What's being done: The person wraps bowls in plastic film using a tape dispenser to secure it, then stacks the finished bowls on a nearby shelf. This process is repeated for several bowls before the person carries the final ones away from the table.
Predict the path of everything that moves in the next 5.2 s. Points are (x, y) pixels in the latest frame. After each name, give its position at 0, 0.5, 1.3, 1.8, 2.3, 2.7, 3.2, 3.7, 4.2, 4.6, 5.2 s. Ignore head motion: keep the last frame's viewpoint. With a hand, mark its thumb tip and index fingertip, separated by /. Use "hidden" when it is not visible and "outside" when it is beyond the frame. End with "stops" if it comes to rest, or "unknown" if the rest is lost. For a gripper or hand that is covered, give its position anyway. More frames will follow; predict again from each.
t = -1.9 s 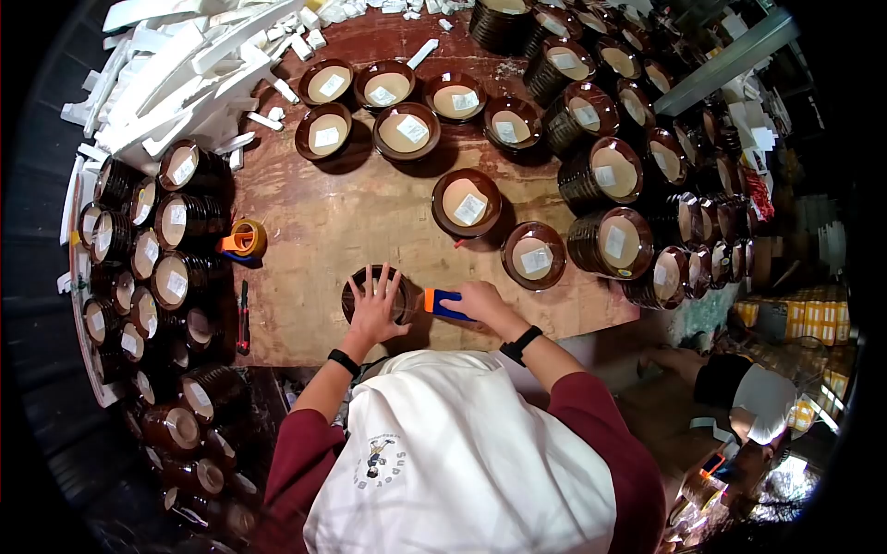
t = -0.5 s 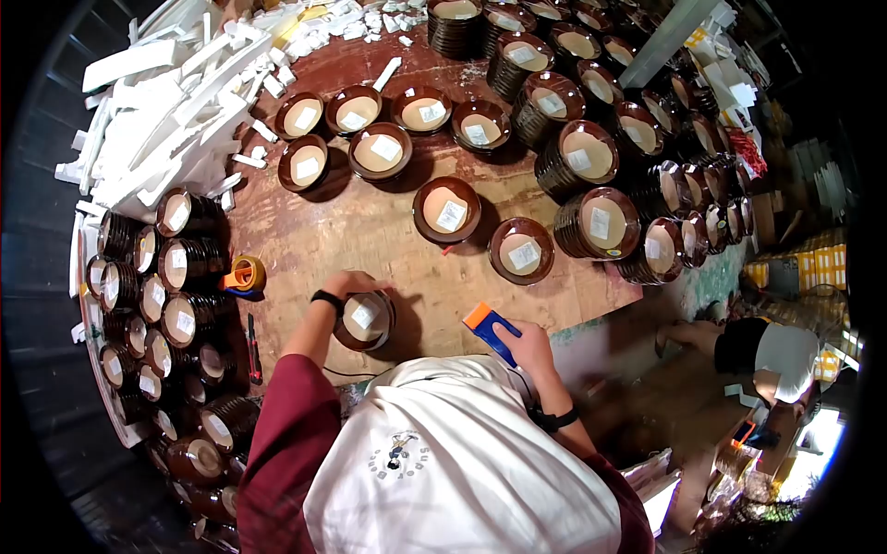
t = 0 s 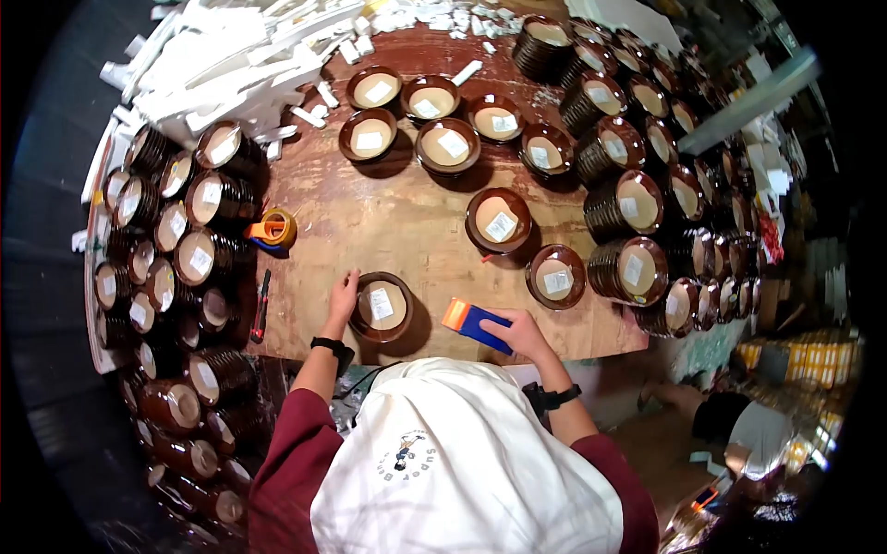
stack of brown glazed bowls: (381, 306) (381, 304) (381, 304) (381, 304) (381, 304) (378, 305) (384, 303) (379, 301) (379, 253) (372, 226) (385, 222)
blue and orange tape dispenser: (477, 324) (391, 317) (372, 296) (366, 292) (374, 297) (396, 298) (433, 298) (441, 296) (427, 268) (431, 285) (443, 288)
left hand: (358, 272)/(364, 279) (340, 291)/(364, 301) (322, 305)/(330, 312) (343, 300)/(347, 309) (347, 302)/(346, 308) (351, 310)/(337, 298) (348, 300)/(343, 290) (402, 345)/(390, 300) (386, 265)/(377, 253) (350, 209)/(338, 222) (394, 240)/(387, 197)
right hand: (484, 325)/(482, 315) (396, 319)/(389, 302) (368, 293)/(382, 286) (357, 286)/(379, 280) (368, 293)/(389, 289) (394, 297)/(404, 285) (434, 295)/(432, 286) (444, 293)/(439, 287) (442, 249)/(431, 261) (448, 264)/(432, 274) (459, 268)/(445, 277)

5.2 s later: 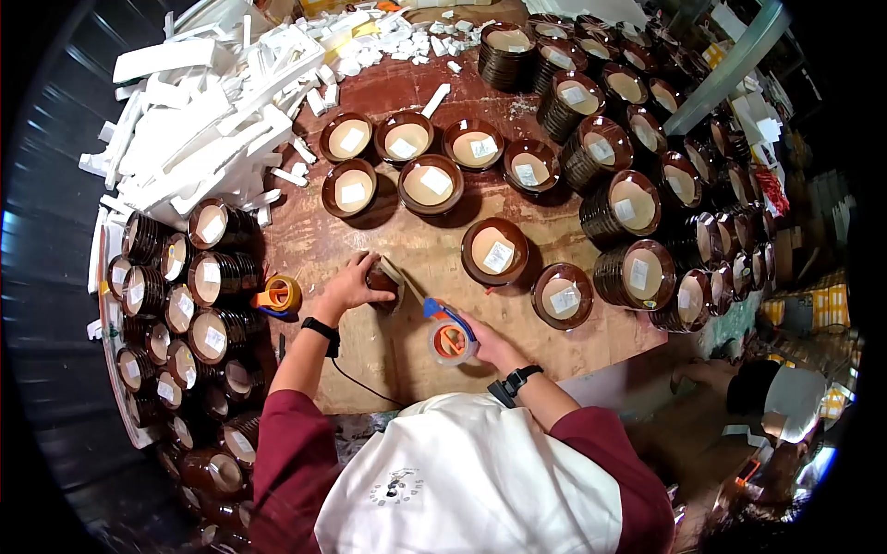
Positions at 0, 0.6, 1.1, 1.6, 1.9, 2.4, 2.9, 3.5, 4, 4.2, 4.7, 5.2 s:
stack of brown glazed bowls: (380, 281) (381, 282) (381, 279) (378, 285) (357, 304) (413, 336) (518, 347) (519, 351) (518, 351) (520, 350) (519, 350) (527, 353)
blue and orange tape dispenser: (449, 332) (425, 338) (408, 363) (501, 375) (523, 393) (532, 392) (553, 412) (546, 392) (592, 362) (603, 343) (617, 340) (609, 338)
left hand: (392, 298)/(377, 255) (384, 264)/(349, 272) (410, 285)/(385, 258) (381, 284)/(367, 260) (336, 310)/(341, 303) (399, 354)/(407, 352) (493, 359)/(496, 341) (479, 354)/(476, 342) (499, 358)/(497, 343) (501, 357)/(500, 343) stops
right hand: (462, 310)/(450, 321) (430, 313)/(417, 323) (396, 342)/(406, 351) (506, 357)/(501, 362) (537, 376)/(528, 380) (548, 381)/(536, 383) (574, 403)/(563, 402) (569, 386)/(557, 392) (593, 374)/(613, 364) (596, 353)/(615, 340) (603, 336)/(617, 329) (582, 304)/(578, 303)

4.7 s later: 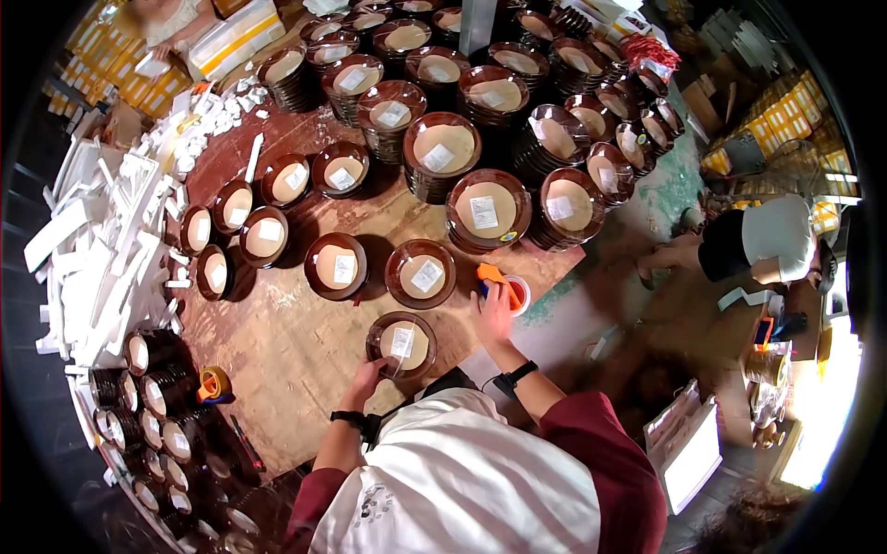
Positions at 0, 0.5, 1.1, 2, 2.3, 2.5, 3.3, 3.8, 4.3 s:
stack of brown glazed bowls: (402, 345) (405, 346) (373, 380) (688, 212) (720, 155) (727, 135) (676, 56) (626, 14) (602, 11)
stack of brown glazed bowls: (420, 274) (420, 273) (475, 331) (712, 257) (724, 185) (726, 162) (681, 61) (648, 22) outside
left hand: (388, 359)/(386, 345) (389, 362)/(384, 344) (359, 404)/(359, 387) (679, 225)/(675, 215) (713, 162)/(707, 153) (724, 142)/(713, 133) (685, 68)/(672, 65) (633, 24)/(627, 26) (608, 19)/(601, 19)
right hand: (473, 295)/(489, 279) (442, 272)/(446, 271) (502, 334)/(502, 325) (720, 271)/(712, 270) (732, 198)/(725, 199) (731, 173)/(726, 175) (687, 60)/(681, 62) (650, 17)/(646, 21) outside

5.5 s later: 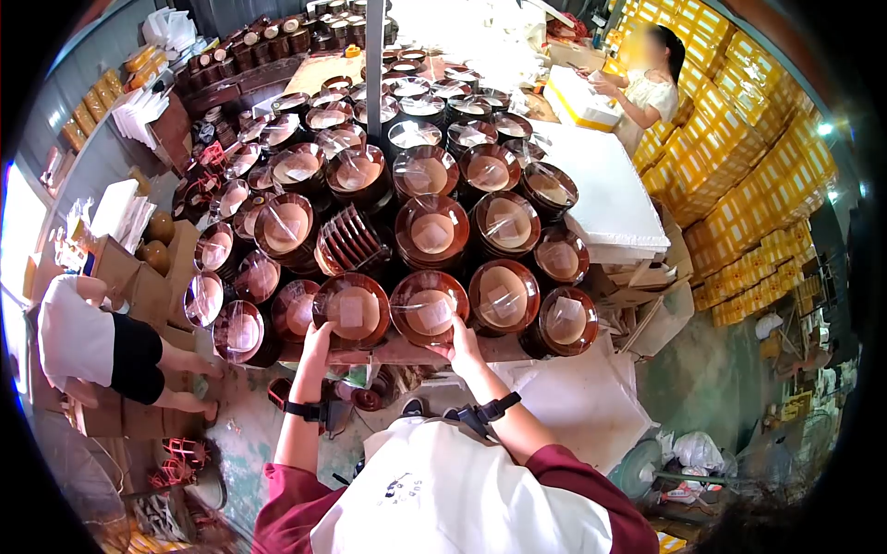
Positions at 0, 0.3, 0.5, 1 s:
left hand: (332, 322)/(330, 319) (326, 321)/(322, 321) (334, 321)/(326, 313) (333, 392)/(338, 383)
right hand: (454, 311)/(441, 317) (455, 321)/(442, 333) (449, 329)/(444, 337) (456, 371)/(450, 375)

